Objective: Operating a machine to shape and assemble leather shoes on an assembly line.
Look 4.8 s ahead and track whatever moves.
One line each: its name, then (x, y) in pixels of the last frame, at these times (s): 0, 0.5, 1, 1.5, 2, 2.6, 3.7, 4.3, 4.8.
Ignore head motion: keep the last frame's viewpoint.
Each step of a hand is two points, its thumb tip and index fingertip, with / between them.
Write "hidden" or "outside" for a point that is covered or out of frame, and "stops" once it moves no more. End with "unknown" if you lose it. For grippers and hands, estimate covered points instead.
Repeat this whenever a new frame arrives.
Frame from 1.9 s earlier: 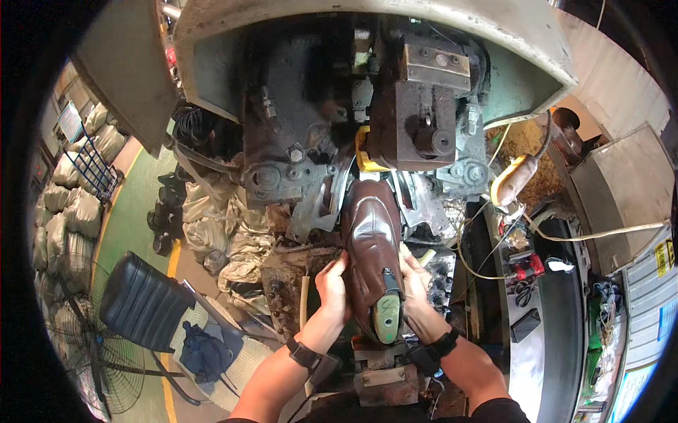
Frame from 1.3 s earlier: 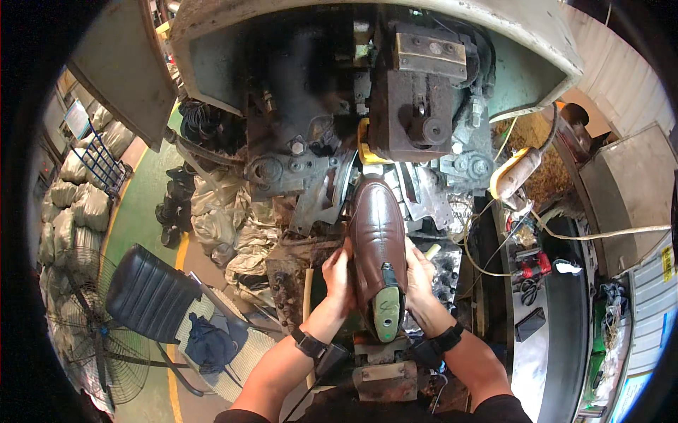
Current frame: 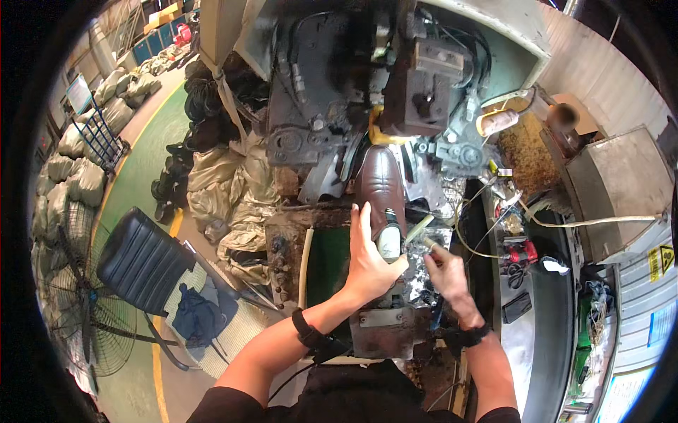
brown leather shoe on green last: (380, 206) (369, 210) (365, 211) (368, 212) (376, 215) (381, 217) (380, 226) (425, 324) (502, 385)
left hand: (402, 256)/(362, 205) (397, 253)/(354, 207) (385, 250)/(351, 209) (383, 250)/(349, 209) (386, 249)/(351, 208) (381, 248)/(349, 209) (338, 226)/(342, 215) (441, 317)/(439, 273) (504, 336)/(501, 338)
right hand: (425, 259)/(425, 243) (418, 255)/(417, 247) (417, 254)/(414, 245) (416, 254)/(413, 246) (418, 253)/(416, 246) (420, 252)/(417, 246) (363, 261)/(419, 215) (412, 384)/(463, 370) (515, 406)/(521, 394)

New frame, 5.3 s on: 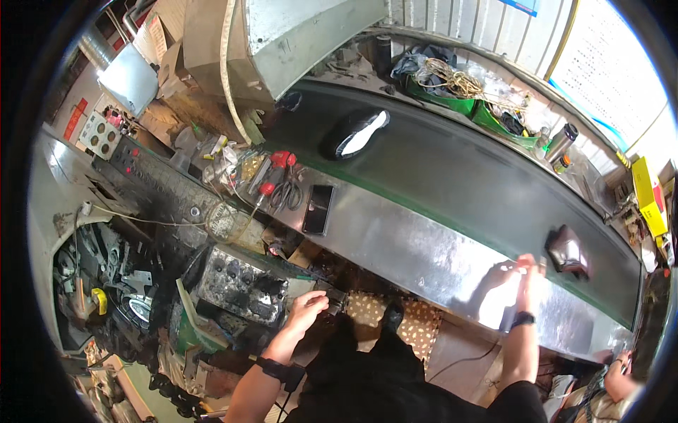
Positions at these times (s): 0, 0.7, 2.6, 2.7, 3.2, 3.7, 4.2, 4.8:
black leather shoe on last: (357, 134) (370, 129) (433, 233) (431, 241) (422, 274) (424, 274) (422, 268) (420, 266)
left hand: (325, 299)/(326, 293) (365, 156)/(340, 145) (437, 199)/(453, 191) (434, 190)/(448, 184) (413, 226)/(431, 209) (406, 231)/(432, 212) (419, 238)/(427, 198) (422, 207)/(438, 205)
right hand: (527, 266)/(525, 258) (451, 307)/(458, 291) (417, 291)/(468, 243) (416, 294)/(466, 247) (412, 308)/(445, 261) (413, 308)/(445, 263) (408, 299)/(445, 255) (406, 298)/(456, 245)

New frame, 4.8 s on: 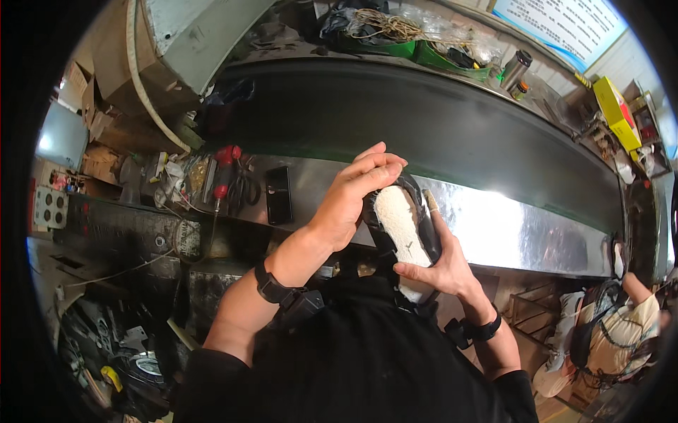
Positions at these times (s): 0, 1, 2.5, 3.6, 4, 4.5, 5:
black leather shoe on last: (403, 235) (404, 224) (417, 223) (558, 183) (574, 182) stops
brown leather shoe upper: (226, 98) (226, 98) (226, 98) (226, 98) (224, 76) (374, 25) (370, 43)
green shoe last with white insole: hidden (214, 93) (214, 93) (214, 93) (214, 93) (214, 93) (241, 95)
left hand: (383, 170)/(399, 162) (402, 206)/(401, 181) (429, 245)/(424, 183) (360, 233)/(357, 230) (270, 119)/(261, 104) (259, 97)/(258, 92) (233, 123)/(218, 117)
right hand: (397, 270)/(428, 197) (397, 266)/(435, 198) (427, 257)/(466, 205) (543, 188)/(555, 184) (424, 233)/(425, 206) (368, 158)/(398, 155) (391, 151)/(407, 159)

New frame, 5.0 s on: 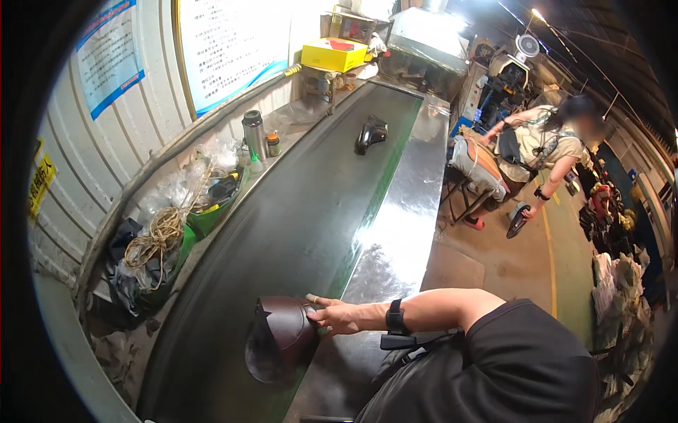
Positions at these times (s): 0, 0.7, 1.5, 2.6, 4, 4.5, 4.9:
brown leather shoe upper: (281, 336) (365, 304) (410, 286) (425, 324) (371, 332) (391, 328) (406, 356)
green shoe last with white insole: outside (247, 390) (391, 355) (391, 355) (402, 328) (429, 318) (455, 344)
left hand: outside (270, 404)/(243, 393) (359, 334)/(362, 313) (369, 347)/(357, 343) (301, 329)/(300, 334) (342, 333)/(332, 346) (356, 372)/(341, 377)
right hand: (307, 316)/(309, 299) (402, 283)/(377, 268) (437, 251)/(420, 256) (441, 272)/(443, 284) (420, 340)/(405, 290) (435, 318)/(416, 304) (409, 323)/(375, 299)

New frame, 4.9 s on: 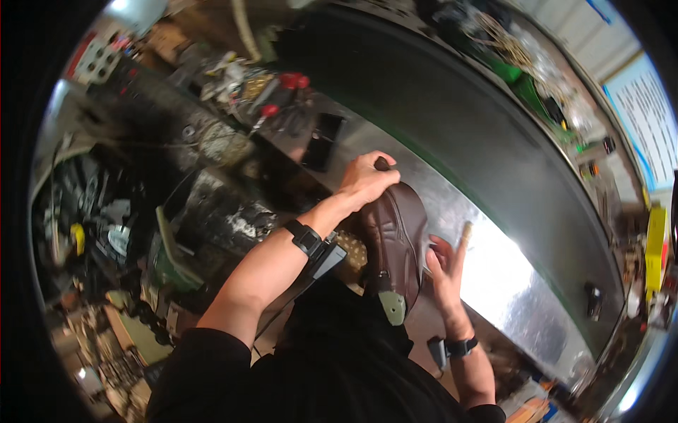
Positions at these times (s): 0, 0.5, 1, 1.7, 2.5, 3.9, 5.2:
brown leather shoe upper: (394, 235) (212, 265) (135, 268) (145, 253) (154, 247) (126, 265) (131, 268)
green shoe last with white insole: (393, 286) (226, 335) (139, 301) (144, 283) (157, 286) (125, 290) (127, 289)
left hand: (395, 176)/(390, 164) (151, 224)/(153, 215) (121, 288)/(124, 276) (133, 272)/(136, 261) (146, 264)/(149, 252) (146, 276)/(119, 279) (146, 278)/(119, 280)
right hand: (427, 256)/(460, 232) (213, 250)/(215, 222) (135, 258)/(135, 251) (143, 243)/(146, 234) (143, 234)/(145, 225) (178, 237)/(178, 229) (170, 240)/(171, 236)

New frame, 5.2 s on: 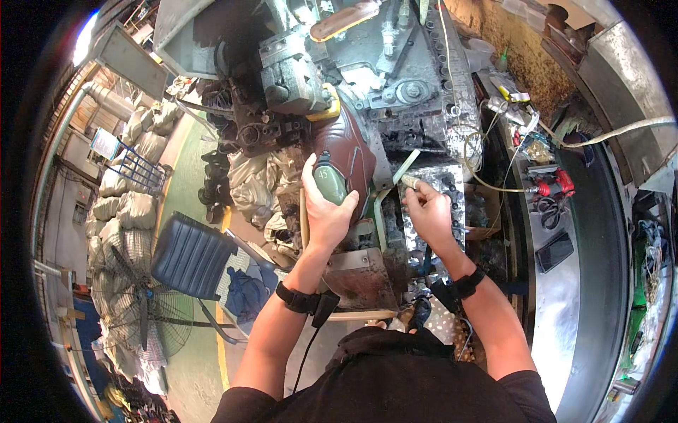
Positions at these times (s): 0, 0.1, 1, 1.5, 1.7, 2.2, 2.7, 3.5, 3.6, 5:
brown leather shoe upper: (341, 164) (342, 164) (343, 163) (343, 163) (343, 163) (335, 155) (375, 264) (542, 394) (540, 407) outside
green shoe last with white insole: (331, 183) (330, 183) (334, 194) (334, 194) (334, 194) (329, 183) (359, 273) (539, 392) (537, 405) outside
left hand: (352, 192)/(312, 156) (353, 192)/(313, 156) (310, 187)/(310, 177) (310, 187)/(313, 185) (310, 187)/(314, 181) (300, 176)/(311, 171) (331, 252)/(379, 199) (519, 304)/(517, 292) (517, 303)/(515, 292) (597, 205)/(592, 203)
right hand: (408, 190)/(407, 185) (410, 191)/(409, 186) (404, 192)/(407, 184) (410, 188)/(413, 183) (387, 200)/(409, 169) (341, 203)/(373, 148) (469, 297)/(444, 274) (530, 422)/(530, 412) outside (584, 303)/(586, 310)

